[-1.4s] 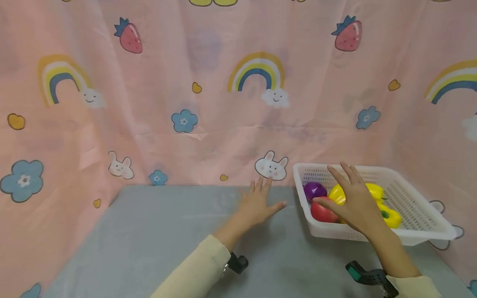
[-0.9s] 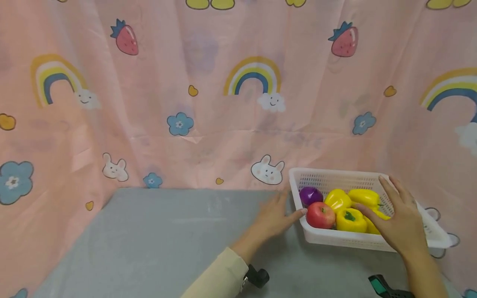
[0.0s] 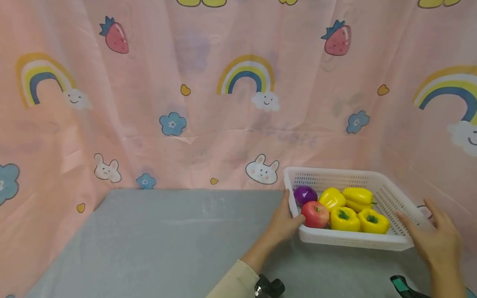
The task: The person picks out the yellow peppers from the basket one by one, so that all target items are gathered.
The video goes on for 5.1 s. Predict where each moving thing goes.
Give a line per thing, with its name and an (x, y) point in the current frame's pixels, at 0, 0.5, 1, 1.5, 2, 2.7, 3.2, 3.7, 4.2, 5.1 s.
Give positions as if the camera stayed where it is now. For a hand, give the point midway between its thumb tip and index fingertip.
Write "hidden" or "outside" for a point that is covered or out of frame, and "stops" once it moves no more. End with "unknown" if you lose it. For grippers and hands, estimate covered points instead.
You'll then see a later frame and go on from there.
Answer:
white plastic basket: (356, 208) (351, 208) (324, 201) (288, 197) (260, 200) (256, 200) (231, 198) stops
yellow bell pepper: (344, 219) (340, 221) (316, 214) (281, 210) (253, 212) (250, 212) (225, 210) (221, 212) stops
yellow bell pepper: (373, 222) (369, 222) (342, 214) (306, 209) (278, 212) (275, 212) (251, 209) (247, 211) stops
left hand: (304, 199) (300, 202) (276, 200) (242, 198) (212, 201) (207, 202) (183, 198) (179, 200) stops
right hand: (418, 204) (418, 209) (383, 198) (344, 196) (321, 197) (317, 199) (294, 197) (289, 185) (284, 186) (284, 188)

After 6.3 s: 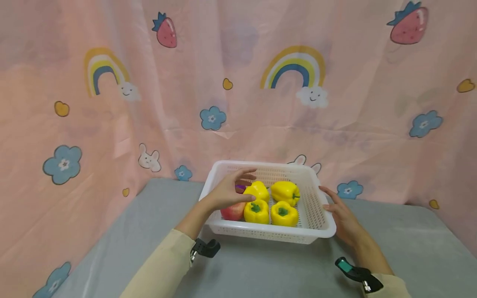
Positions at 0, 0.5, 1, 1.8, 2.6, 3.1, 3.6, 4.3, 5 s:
yellow bell pepper: (256, 213) (256, 213) (256, 213) (258, 212) (259, 205) (260, 205) (263, 212) (262, 209) (243, 190)
left hand: (263, 183) (271, 195) (269, 205) (270, 207) (268, 191) (269, 194) (273, 206) (270, 201) (250, 182)

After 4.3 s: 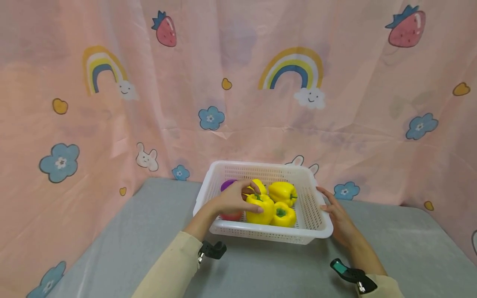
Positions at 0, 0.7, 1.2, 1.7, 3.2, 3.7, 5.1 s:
yellow bell pepper: (260, 209) (241, 190) (217, 179) (195, 175) (190, 176) (190, 179) (185, 183)
left hand: (268, 201) (248, 182) (221, 173) (199, 168) (195, 166) (198, 170) (194, 178)

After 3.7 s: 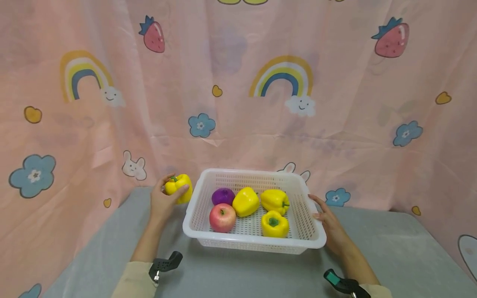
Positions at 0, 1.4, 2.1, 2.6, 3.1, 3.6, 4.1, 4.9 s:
yellow bell pepper: (179, 189) (174, 193) (174, 198) stops
left hand: (188, 179) (183, 187) (182, 192) (183, 193) (180, 188) (185, 180) (199, 176) (228, 184)

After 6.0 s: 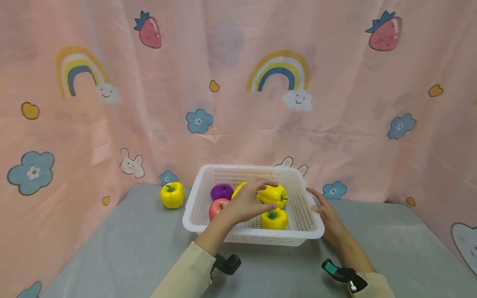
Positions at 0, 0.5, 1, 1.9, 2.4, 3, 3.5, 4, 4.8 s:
yellow bell pepper: (274, 219) (274, 219) (274, 219) (270, 213) (272, 208) (260, 198) (246, 194) (226, 184) (197, 176)
left hand: (284, 196) (287, 205) (285, 210) (281, 209) (282, 200) (269, 194) (254, 192) (232, 185) (204, 177)

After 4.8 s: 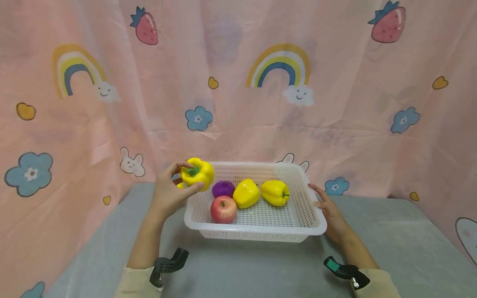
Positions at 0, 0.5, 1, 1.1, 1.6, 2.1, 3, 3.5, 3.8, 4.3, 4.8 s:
yellow bell pepper: (198, 175) (175, 170) (160, 170) (158, 171) (153, 176) (147, 182) (149, 192) (150, 196) stops
left hand: (204, 175) (183, 171) (170, 171) (166, 170) (163, 174) (158, 179) (157, 188) (159, 191) (159, 191) (158, 189) (152, 174)

